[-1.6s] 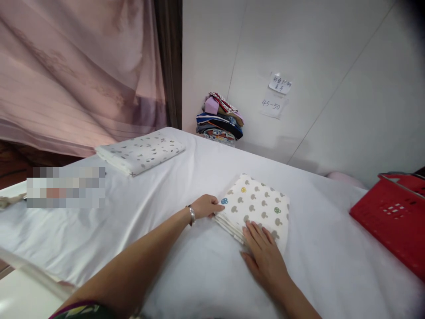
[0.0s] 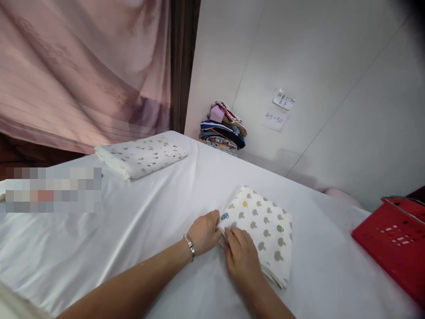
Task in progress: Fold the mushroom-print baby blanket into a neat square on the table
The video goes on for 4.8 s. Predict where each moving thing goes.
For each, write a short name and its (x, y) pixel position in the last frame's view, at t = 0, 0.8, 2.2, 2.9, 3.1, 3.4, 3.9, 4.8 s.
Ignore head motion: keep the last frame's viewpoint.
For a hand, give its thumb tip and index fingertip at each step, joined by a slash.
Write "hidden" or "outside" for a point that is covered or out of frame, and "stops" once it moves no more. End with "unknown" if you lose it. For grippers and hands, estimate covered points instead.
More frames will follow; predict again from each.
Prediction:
mushroom-print baby blanket: (259, 231) (260, 230) (253, 233) (254, 232) (255, 233) (253, 234) (251, 223) (252, 226)
left hand: (216, 229)/(218, 226) (216, 229)/(228, 226) (216, 234)/(229, 230) (220, 239)/(229, 232) (221, 245)/(228, 236) (222, 249)/(227, 240) (222, 240)/(228, 232) (223, 241)/(228, 235)
right hand: (231, 244)/(223, 229) (231, 247)/(222, 230) (237, 193)/(239, 186) (241, 188)/(242, 186) (244, 185)/(243, 189) (241, 185)/(243, 192) (240, 180)/(243, 187) (240, 185)/(241, 184)

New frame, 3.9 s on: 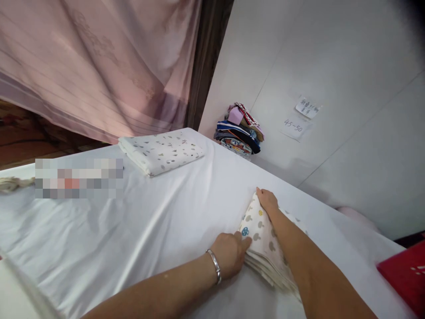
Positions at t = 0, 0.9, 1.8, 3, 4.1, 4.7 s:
mushroom-print baby blanket: (270, 238) (273, 242) (279, 240) (282, 240) (285, 243) (283, 240)
left hand: (241, 254)/(247, 246) (243, 256)/(247, 249) (242, 250)/(251, 241) (254, 247)/(254, 250) (256, 256)/(258, 258) (259, 257)/(261, 260)
right hand: (258, 188)/(258, 196) (258, 194)/(258, 192) (280, 293)/(273, 263) (290, 278)/(275, 263) (286, 283)/(274, 266) (280, 280)/(270, 269)

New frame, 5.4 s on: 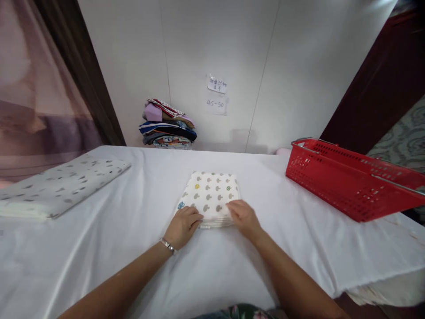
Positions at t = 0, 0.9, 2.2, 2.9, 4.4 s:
mushroom-print baby blanket: (211, 198) (212, 198) (211, 200) (218, 197) (219, 194)
left hand: (200, 220)/(204, 219) (201, 220)/(204, 219) (184, 197)/(180, 195) (201, 183)/(197, 174) (188, 177)/(194, 172)
right hand: (232, 210)/(225, 209) (238, 216)/(245, 224) (230, 197)/(236, 185) (218, 192)/(216, 180) (212, 202)/(210, 190)

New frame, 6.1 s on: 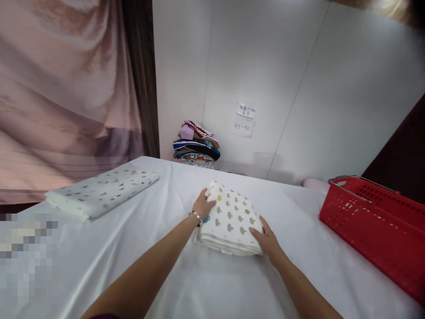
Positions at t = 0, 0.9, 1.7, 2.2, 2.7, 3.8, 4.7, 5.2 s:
mushroom-print baby blanket: (230, 219) (219, 219) (215, 217) (238, 221) (238, 222) (237, 219) (235, 222) (237, 223)
left hand: (214, 202)/(206, 191) (203, 223)/(202, 208) (221, 253)/(233, 239) (199, 238)/(216, 231) (206, 251)/(214, 236) (230, 246)/(232, 239) (228, 249)/(231, 237) (214, 227)/(217, 227)
right hand: (252, 226)/(261, 216) (243, 232)/(249, 218) (236, 200)/(238, 193) (276, 239)/(273, 236) (247, 246)/(240, 242) stops

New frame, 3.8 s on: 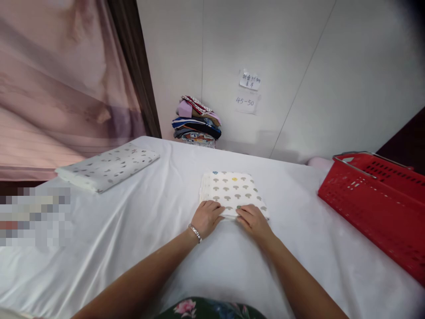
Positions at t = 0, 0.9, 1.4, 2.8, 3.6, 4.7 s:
left hand: (223, 217)/(226, 211) (222, 219)/(225, 210) (209, 200)/(212, 201) (207, 176)/(205, 179) (206, 174)/(204, 176) (209, 193)/(203, 195)
right hand: (240, 218)/(235, 213) (240, 218)/(233, 214) (238, 220)/(234, 212) (232, 223)/(227, 209) stops

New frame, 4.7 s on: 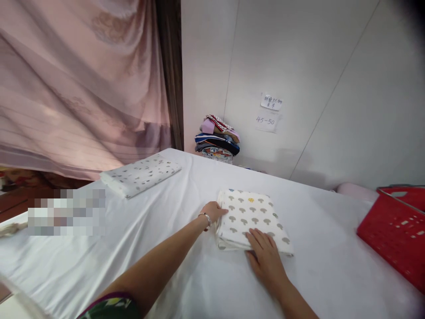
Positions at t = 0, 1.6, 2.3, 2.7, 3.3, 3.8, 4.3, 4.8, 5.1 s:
mushroom-print baby blanket: (251, 221) (240, 223) (246, 224) stops
left hand: (226, 211)/(220, 212) (221, 214)/(216, 198) (227, 210)/(223, 195) (226, 210)/(224, 196) (225, 209)/(223, 194) (224, 209)/(225, 195) (225, 208)/(225, 194) (224, 205)/(224, 196) (219, 202)/(223, 199)

